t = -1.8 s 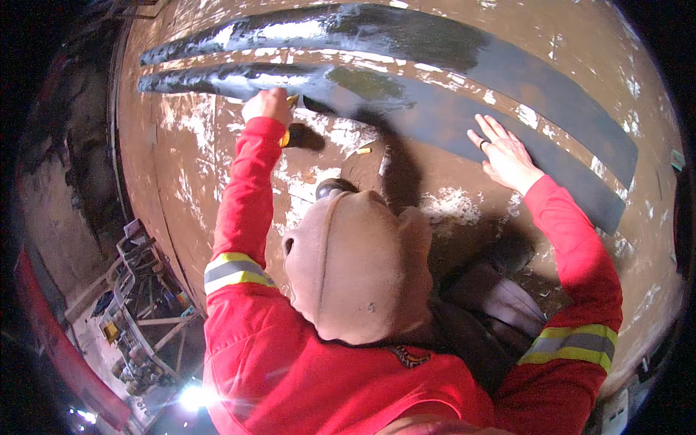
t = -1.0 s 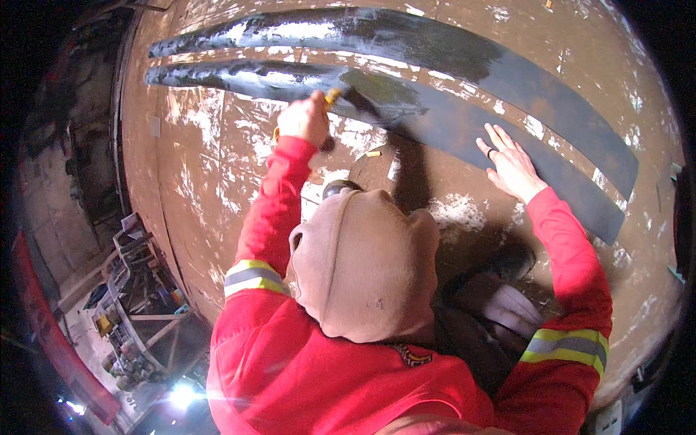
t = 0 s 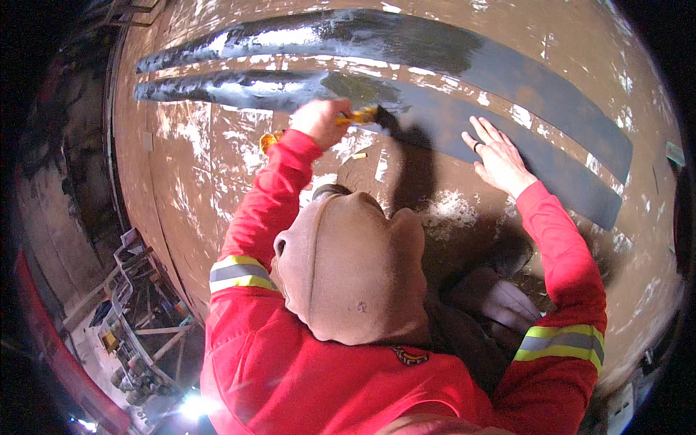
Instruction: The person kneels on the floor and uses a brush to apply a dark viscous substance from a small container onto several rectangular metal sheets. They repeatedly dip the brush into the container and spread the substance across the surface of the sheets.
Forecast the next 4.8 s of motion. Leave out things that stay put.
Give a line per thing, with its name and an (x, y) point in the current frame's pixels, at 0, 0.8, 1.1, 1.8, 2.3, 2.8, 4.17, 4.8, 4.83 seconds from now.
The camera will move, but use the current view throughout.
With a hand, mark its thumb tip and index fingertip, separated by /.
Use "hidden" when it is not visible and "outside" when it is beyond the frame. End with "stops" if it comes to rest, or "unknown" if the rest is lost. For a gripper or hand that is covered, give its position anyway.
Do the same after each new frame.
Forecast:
yellow-handled paintbrush: (360, 116) (409, 104) (371, 95) (336, 95) (385, 111) (338, 118) (379, 105) (370, 124) (375, 121)
left hand: (345, 120)/(345, 112) (402, 108)/(403, 98) (358, 97)/(355, 88) (324, 94)/(322, 88) (366, 118)/(372, 112) (323, 120)/(326, 117) (359, 106)/(363, 99) (358, 121)/(359, 114) (361, 120)/(361, 113)
right hand: (483, 163)/(469, 134) (484, 161)/(470, 136) (498, 155)/(479, 137) stops

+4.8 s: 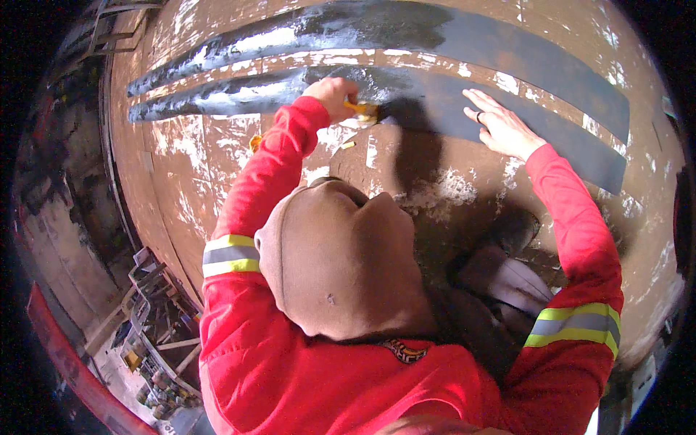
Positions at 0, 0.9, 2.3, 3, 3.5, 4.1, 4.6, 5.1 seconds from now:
yellow-handled paintbrush: (360, 109) (307, 103) (329, 83) (347, 82) (295, 94) (373, 81) (279, 118) (291, 109)
left hand: (346, 110)/(345, 102) (299, 107)/(297, 100) (320, 92)/(324, 84) (341, 98)/(341, 94) (286, 104)/(282, 100) (379, 96)/(377, 91) (287, 130)/(281, 122) (298, 121)/(291, 118)
right hand: (491, 130)/(472, 112) (490, 131)/(474, 114) (488, 136)/(469, 109) (476, 134)/(473, 125) (483, 141)/(468, 113) (501, 148)/(479, 114) (500, 135)/(476, 106) (500, 133)/(475, 106)

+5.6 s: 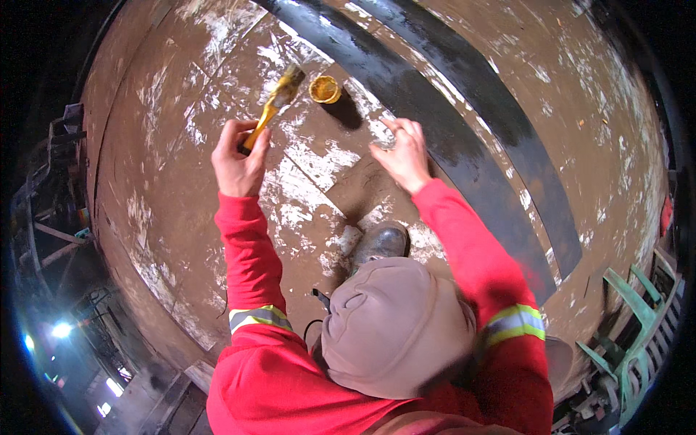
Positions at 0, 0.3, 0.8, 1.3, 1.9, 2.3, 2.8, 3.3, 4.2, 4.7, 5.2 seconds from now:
yellow-handled paintbrush: (272, 107) (261, 116) (315, 92) (426, 175) (447, 211) (457, 229) (450, 220) (427, 216) (428, 208) (431, 208) (460, 179)
small dark container of amber grease: (326, 91) (329, 95) (337, 103) (428, 179) (464, 232) (461, 233) (459, 229) (457, 228) (457, 227) (457, 227) (462, 230)
left hand: (270, 130)/(260, 126) (250, 135)/(244, 130) (296, 98)/(300, 91) (406, 168)/(420, 168) (448, 221)/(447, 219) (451, 219)/(458, 218) (446, 218)/(448, 211) (405, 223)/(402, 212) (405, 224)/(403, 220) (409, 224)/(407, 226) (434, 208)/(431, 192)
right hand: (377, 149)/(388, 124) (328, 117)/(350, 91) (339, 124)/(349, 91) (413, 187)/(434, 160) (439, 230)/(460, 210) (442, 233)/(460, 214) (440, 230)/(459, 210) (442, 231)/(460, 209) (442, 230)/(459, 210) (442, 230)/(459, 211) (453, 243)/(470, 218)

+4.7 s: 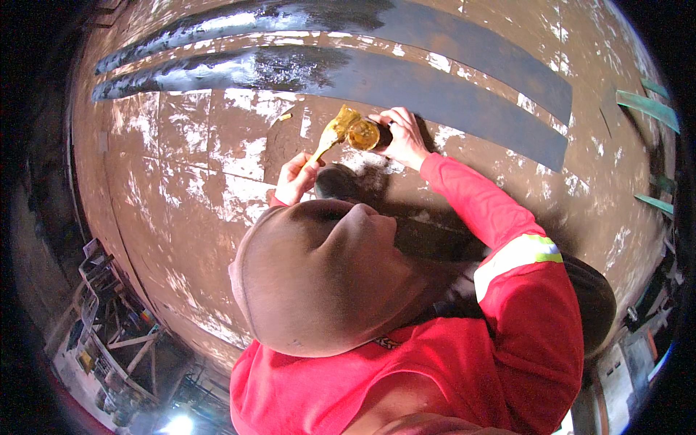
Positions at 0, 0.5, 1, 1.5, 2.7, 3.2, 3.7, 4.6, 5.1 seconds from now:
yellow-handled paintbrush: (329, 136) (303, 96) (359, 73) (376, 76) (320, 80) (331, 90) (366, 93) (319, 89) (395, 94)
left hand: (315, 162)/(321, 164) (293, 136)/(287, 125) (343, 80)/(335, 79) (368, 83)/(360, 79) (319, 79)/(307, 74) (320, 90)/(309, 84) (358, 94)/(344, 88) (316, 95)/(303, 93) (383, 99)/(370, 93)
right hand: (372, 147)/(374, 120) (392, 152)/(390, 118) (472, 126)/(452, 99) (460, 126)/(444, 103) (473, 129)/(452, 108) stops

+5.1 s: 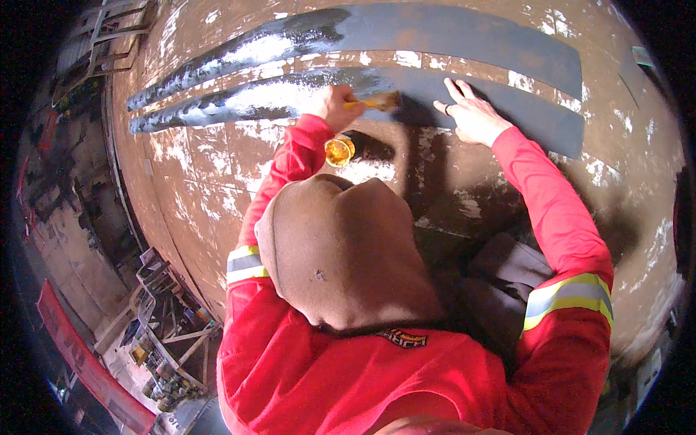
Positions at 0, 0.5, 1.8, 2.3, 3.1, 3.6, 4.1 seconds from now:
yellow-handled paintbrush: (370, 103) (312, 81) (383, 77) (317, 74) (352, 110) (271, 146) (320, 170)
left hand: (357, 112)/(347, 108) (312, 80)/(297, 77) (379, 79)/(364, 72) (324, 78)/(309, 73) (356, 122)/(346, 119) (275, 159)/(267, 163) (310, 182)/(304, 181)
right hand: (463, 123)/(438, 105) (466, 123)/(437, 105) (460, 124)/(436, 107) (467, 131)/(445, 108) (491, 134)/(459, 115) (480, 132)/(453, 111) (427, 153)/(410, 126)

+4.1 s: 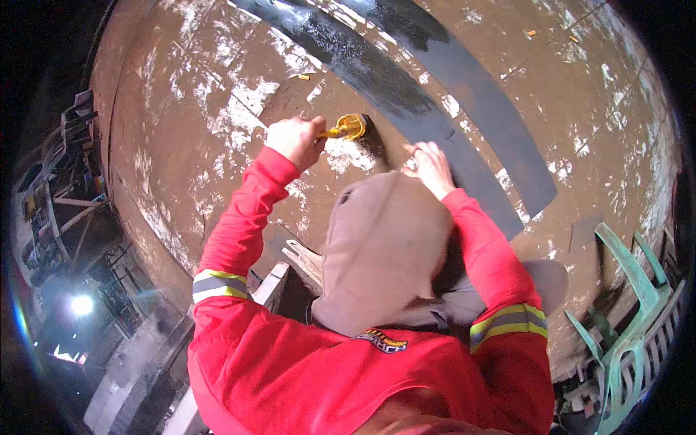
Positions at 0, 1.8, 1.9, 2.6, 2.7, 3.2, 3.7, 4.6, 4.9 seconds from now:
yellow-handled paintbrush: (335, 133) (306, 138) (306, 137) (318, 136) (321, 126) (442, 45) (438, 54) (457, 48) (450, 39)
left hand: (320, 136)/(315, 132) (296, 158)/(292, 154) (294, 158)/(291, 155) (317, 156)/(311, 146) (317, 148)/(311, 140) (436, 45)/(430, 37) (433, 52)/(422, 40) (463, 47)/(453, 31) (445, 30)/(438, 19)
right hand: (409, 171)/(412, 144) (365, 138)/(367, 112) (365, 139)/(367, 112) (387, 143)/(395, 122) (420, 142)/(427, 127) (503, 160)/(503, 137) (503, 168)/(504, 146) stops

